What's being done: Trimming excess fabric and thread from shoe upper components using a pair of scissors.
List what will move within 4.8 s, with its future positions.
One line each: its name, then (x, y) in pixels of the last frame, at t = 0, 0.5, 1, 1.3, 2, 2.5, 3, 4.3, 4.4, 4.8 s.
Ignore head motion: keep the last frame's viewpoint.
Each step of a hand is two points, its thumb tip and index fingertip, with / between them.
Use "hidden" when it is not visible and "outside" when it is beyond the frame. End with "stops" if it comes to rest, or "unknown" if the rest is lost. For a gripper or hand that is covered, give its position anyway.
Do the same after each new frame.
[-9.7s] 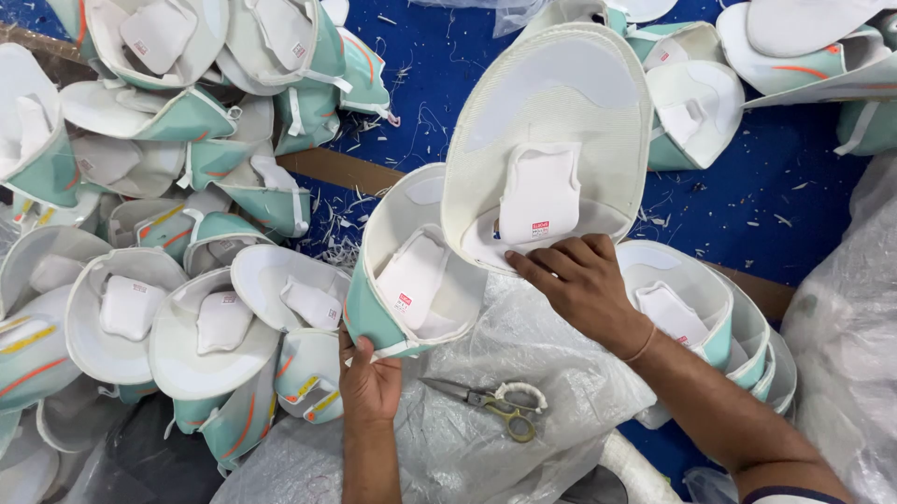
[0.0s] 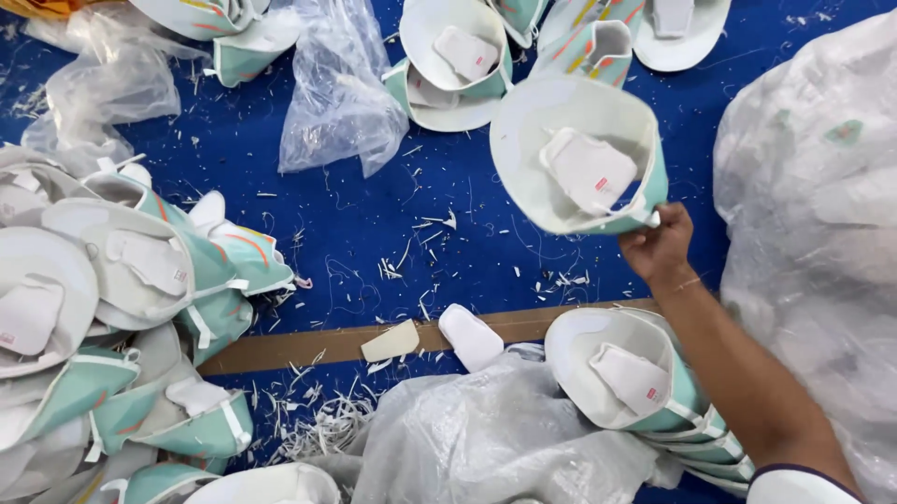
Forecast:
metal scissors with olive handles: hidden hidden outside outside outside (523, 497) outside (469, 465) (480, 486) (490, 441)
mint and white shoe upper: hidden hidden (364, 421) outside (631, 363) (613, 384) stops
mint and white shoe upper: (579, 154) (546, 132) (602, 149) (602, 149) hidden hidden hidden hidden hidden hidden
right hand: (661, 208)/(653, 204) (627, 133)/(609, 130) (493, 363)/(482, 347) outside (653, 423)/(662, 392) (563, 500)/(558, 477) outside (468, 497)/(450, 465) outside/(450, 479) (519, 476)/(514, 473)

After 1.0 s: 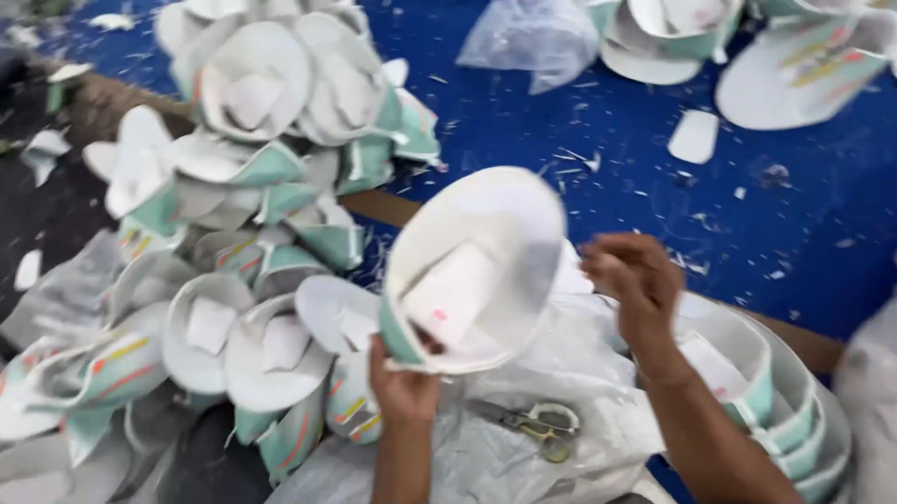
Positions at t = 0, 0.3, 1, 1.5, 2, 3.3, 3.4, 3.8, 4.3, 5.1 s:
metal scissors with olive handles: (530, 423) (530, 423) (530, 423) (562, 417) (573, 433) (535, 355) (540, 372) (558, 345) (550, 420) (492, 398)
mint and white shoe upper: (469, 273) (512, 331) (712, 347) (695, 340) stops
mint and white shoe upper with orange stripes: (353, 398) (353, 398) (353, 398) (353, 398) (353, 398) (466, 400) (465, 409) (425, 449) (433, 418) (459, 398)
left hand: (367, 346)/(394, 323) (422, 389)/(436, 356) (478, 468)/(475, 441) outside (438, 452)/(428, 446) (429, 441)/(424, 422) (434, 446)/(441, 418) (483, 491)/(483, 472) (454, 414)/(456, 413) (457, 381)/(458, 373)
right hand: (600, 260)/(596, 244) (504, 423)/(499, 361) (710, 415)/(730, 396) (601, 431)/(602, 413) (600, 446)/(594, 443) (525, 379)/(512, 358) (527, 390)/(509, 367) (571, 388)/(567, 385) (595, 436)/(602, 426) (536, 408)/(545, 389)

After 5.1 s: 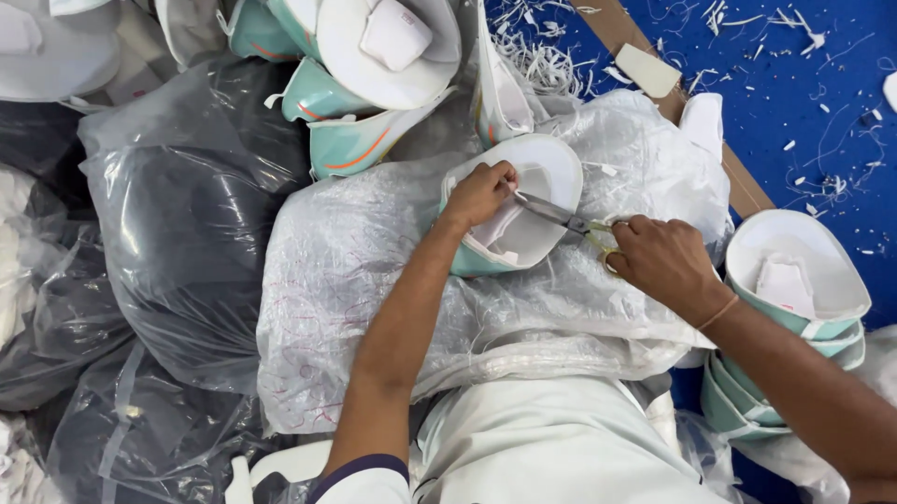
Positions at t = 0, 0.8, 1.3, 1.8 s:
left hand: (509, 189)/(513, 181) (513, 187)/(508, 182) (480, 159)/(477, 157) (488, 258)/(449, 241)
right hand: (610, 255)/(628, 244) (605, 252)/(624, 246) (592, 250)/(608, 246) (574, 270)/(588, 263)

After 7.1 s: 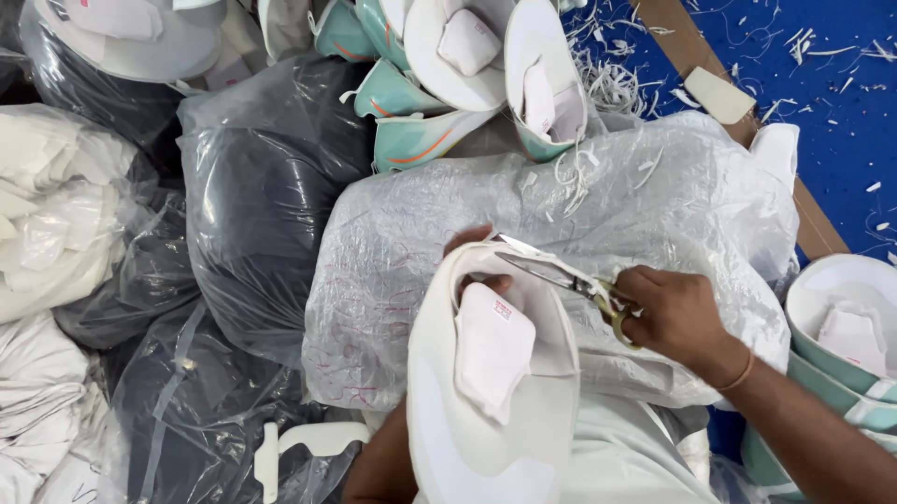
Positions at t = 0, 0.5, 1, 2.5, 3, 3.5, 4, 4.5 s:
metal scissors with olive handles: (577, 286) (572, 284) (580, 275) (602, 303) (593, 307) (587, 312) (600, 305) (570, 322)
mint and white shoe upper with orange stripes: hidden hidden hidden (430, 363) (449, 377) (444, 377) (429, 376) (468, 354)
right hand: (619, 308)/(626, 296) (616, 307)/(625, 291) (596, 304)/(624, 285) (584, 363)/(626, 331) (584, 351)/(624, 333) (586, 339)/(626, 343) (592, 339)/(631, 342) (593, 353)/(621, 329)

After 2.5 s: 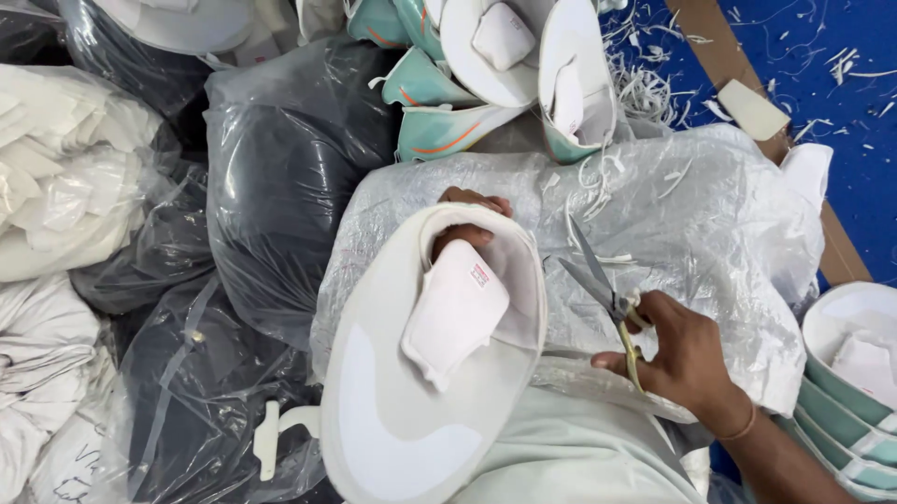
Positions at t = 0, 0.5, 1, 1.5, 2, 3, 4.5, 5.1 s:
metal scissors with olive handles: (614, 304) (603, 306) (597, 312) (611, 305) (580, 319) (639, 316) outside outside
mint and white shoe upper with orange stripes: (437, 350) (455, 365) (450, 364) (435, 363) (476, 343) (392, 250) outside (858, 352)
mint and white shoe upper: (576, 81) (576, 81) (576, 81) (576, 81) (576, 81) (576, 81) (576, 81) (561, 100)
left hand: (487, 295)/(484, 271) (503, 254)/(497, 229) (509, 256)/(504, 231) (515, 253)/(512, 232) (524, 252)/(522, 244) (485, 222)/(477, 202) (588, 192)/(589, 190) (547, 146)/(536, 135)
right hand: (591, 362)/(635, 333) (591, 349)/(634, 335) (594, 338)/(634, 345) (600, 339)/(639, 344) (600, 352)/(631, 331) (616, 346)/(652, 320) outside (826, 308)/(853, 314)

